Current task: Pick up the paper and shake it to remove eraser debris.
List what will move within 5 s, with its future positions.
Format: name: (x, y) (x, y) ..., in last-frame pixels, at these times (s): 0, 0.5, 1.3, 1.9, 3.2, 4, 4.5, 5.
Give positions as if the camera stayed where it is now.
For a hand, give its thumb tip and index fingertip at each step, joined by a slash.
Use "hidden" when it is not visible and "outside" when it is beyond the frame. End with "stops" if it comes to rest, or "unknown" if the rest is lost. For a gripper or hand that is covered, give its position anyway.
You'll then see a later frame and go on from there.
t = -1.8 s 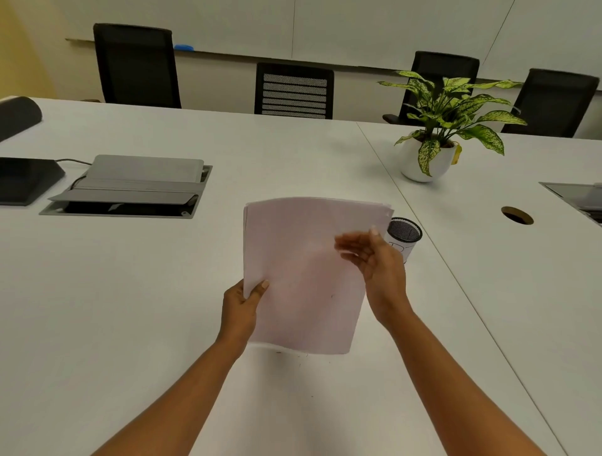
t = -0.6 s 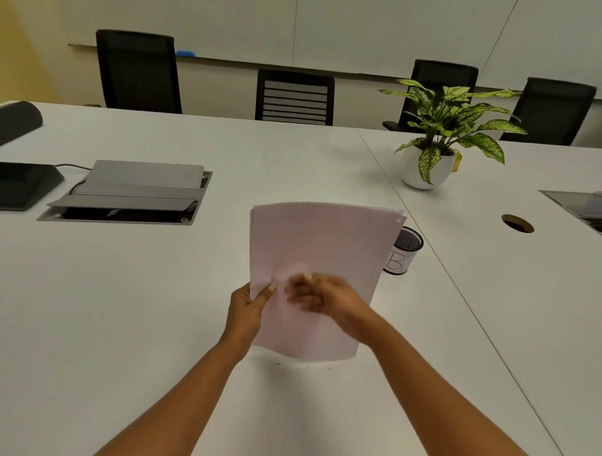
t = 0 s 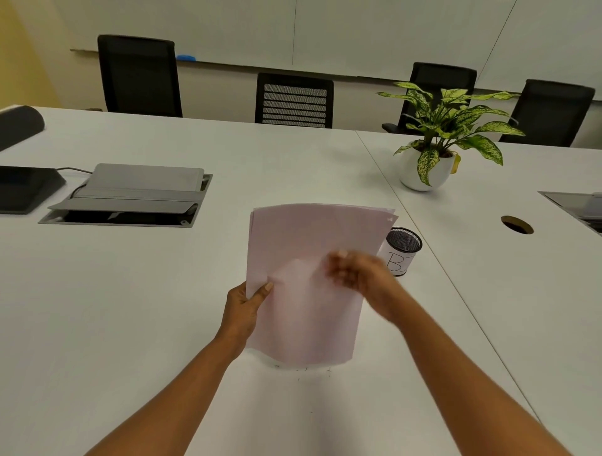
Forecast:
stapled white paper sheets: (311, 284) (303, 272) (302, 267) (309, 275) (293, 263) (312, 255) (290, 272) (288, 268)
left hand: (269, 279)/(269, 273) (263, 274)/(265, 268) (263, 267)/(264, 261) (273, 287)/(268, 278) (263, 277)/(259, 275) (274, 295)/(272, 287) (262, 297)/(253, 284) (291, 293)/(273, 272)
right hand: (339, 257)/(328, 258) (319, 315)/(310, 320) (334, 292)/(344, 282) (336, 295)/(336, 286) (338, 285)/(333, 283) (348, 297)/(342, 287) (330, 290)/(334, 282) (356, 284)/(355, 277)

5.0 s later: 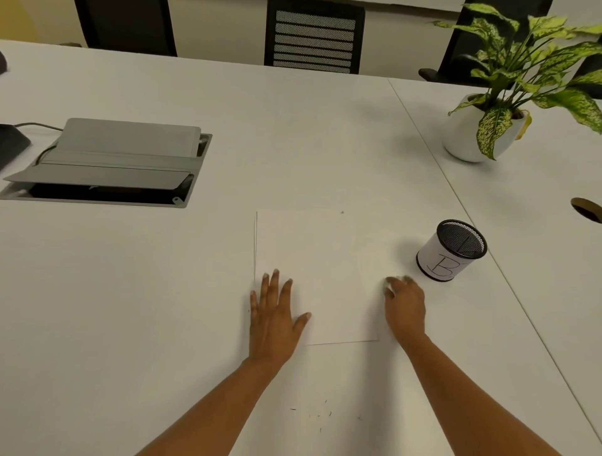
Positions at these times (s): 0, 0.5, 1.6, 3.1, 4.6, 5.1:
stapled white paper sheets: (309, 275) (309, 275) (309, 275) (313, 272) (309, 238) (305, 242)
small white eraser: (388, 282) (349, 288) (339, 290) (388, 293) stops
left hand: (310, 306)/(287, 275) (332, 319)/(298, 273) (337, 323)/(304, 275) (274, 267)/(269, 255) (260, 262)/(250, 235) (258, 282)/(245, 260)
right hand: (392, 291)/(390, 280) (351, 282)/(348, 281) (343, 289)/(340, 292) (354, 303)/(364, 294) (352, 268)/(353, 261) (366, 280)/(360, 272)

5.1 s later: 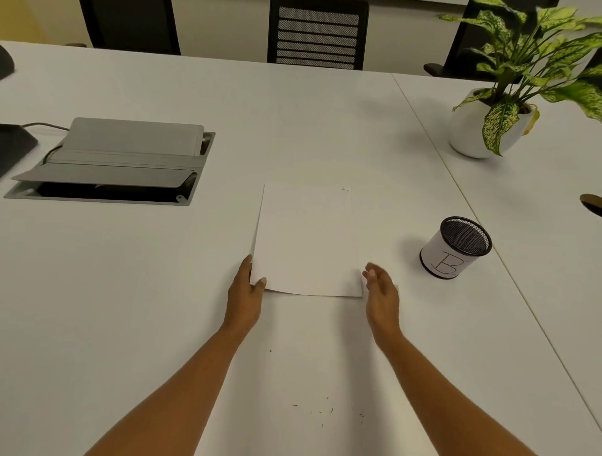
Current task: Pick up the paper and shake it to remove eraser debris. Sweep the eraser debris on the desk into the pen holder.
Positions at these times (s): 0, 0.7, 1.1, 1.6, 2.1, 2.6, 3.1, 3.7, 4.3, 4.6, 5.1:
left hand: (261, 279)/(248, 257) (337, 410)/(324, 357) (321, 388)/(293, 356) (290, 342)/(259, 310) (333, 424)/(331, 365) (372, 454)/(361, 388) (387, 432)/(370, 363) (279, 386)/(261, 335) outside/(360, 423) (353, 447)/(323, 401) outside/(343, 394)
right hand: (369, 277)/(362, 270) (357, 398)/(339, 390) (382, 406)/(376, 367) (382, 432)/(368, 402) (382, 434)/(365, 403) (391, 432)/(372, 401) (411, 418)/(388, 390) (364, 447)/(356, 384) (418, 433)/(394, 404) (439, 437)/(407, 410) (449, 445)/(411, 418)

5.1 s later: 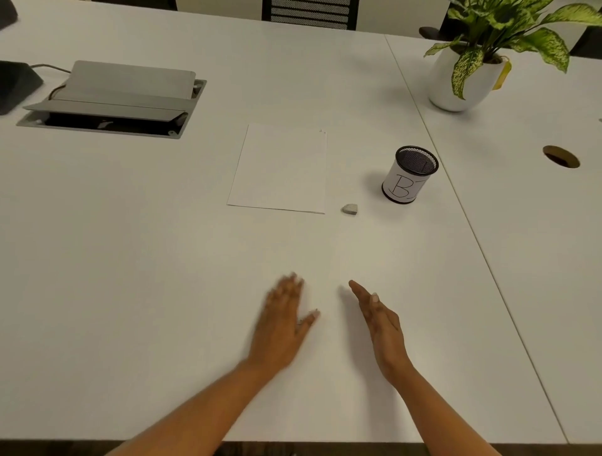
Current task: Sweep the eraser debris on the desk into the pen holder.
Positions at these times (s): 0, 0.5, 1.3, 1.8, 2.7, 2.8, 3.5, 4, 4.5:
left hand: (315, 314)/(298, 272) (341, 358)/(337, 307) (342, 349)/(335, 301) (353, 384)/(355, 329) (362, 332)/(344, 287) (367, 351)/(356, 308) (352, 361)/(350, 342) (329, 370)/(299, 312) (281, 326)/(273, 296)
right hand: (371, 297)/(348, 285) (386, 303)/(366, 296) (385, 305)/(365, 300) (388, 306)/(366, 301) (391, 305)/(367, 302) (391, 306)/(368, 301) (389, 305)/(367, 301) (390, 306)/(366, 303) (344, 377)/(332, 334)

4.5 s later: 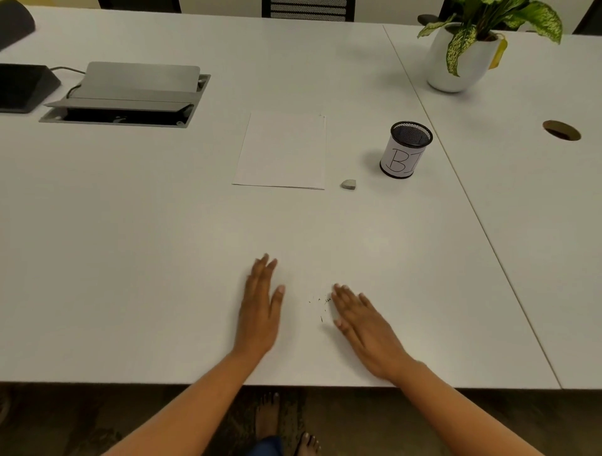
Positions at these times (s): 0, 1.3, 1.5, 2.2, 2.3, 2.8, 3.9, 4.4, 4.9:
left hand: (282, 284)/(275, 258) (274, 296)/(273, 281) (274, 295)/(273, 281) (274, 298)/(273, 281) (274, 298)/(274, 281) (274, 299)/(274, 282) (292, 269)/(285, 250) (298, 216)/(279, 215) (298, 221)/(277, 213)
right hand: (340, 322)/(330, 292) (329, 316)/(310, 317) (334, 266)/(315, 280) (336, 299)/(318, 315) (344, 299)/(326, 314) (345, 292)/(324, 300) (338, 267)/(329, 279) (380, 176)/(406, 173) (384, 154)/(418, 149)

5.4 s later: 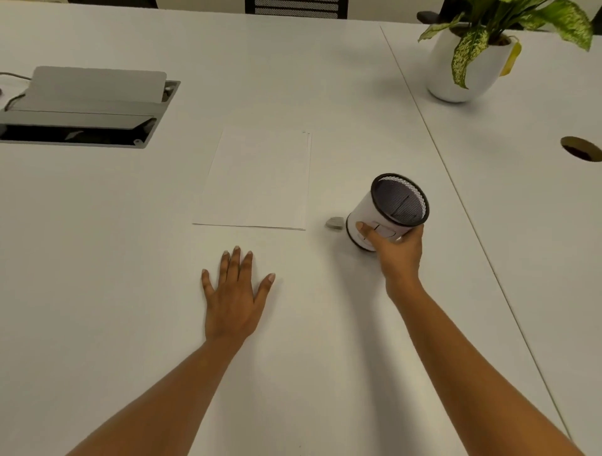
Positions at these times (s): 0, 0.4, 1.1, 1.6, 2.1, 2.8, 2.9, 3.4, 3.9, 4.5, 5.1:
black mesh pen holder labeled B: (387, 212) (335, 361) outside outside outside outside outside outside outside outside outside
left hand: (271, 275)/(249, 254) (282, 351)/(287, 306) outside outside outside outside outside outside outside outside outside
right hand: (356, 230)/(394, 213) (299, 395)/(343, 337) outside outside/(302, 437) outside (311, 405)/(286, 420) (303, 407)/(279, 419) (323, 439)/(292, 453) (327, 405)/(299, 419) outside outside/(299, 454)

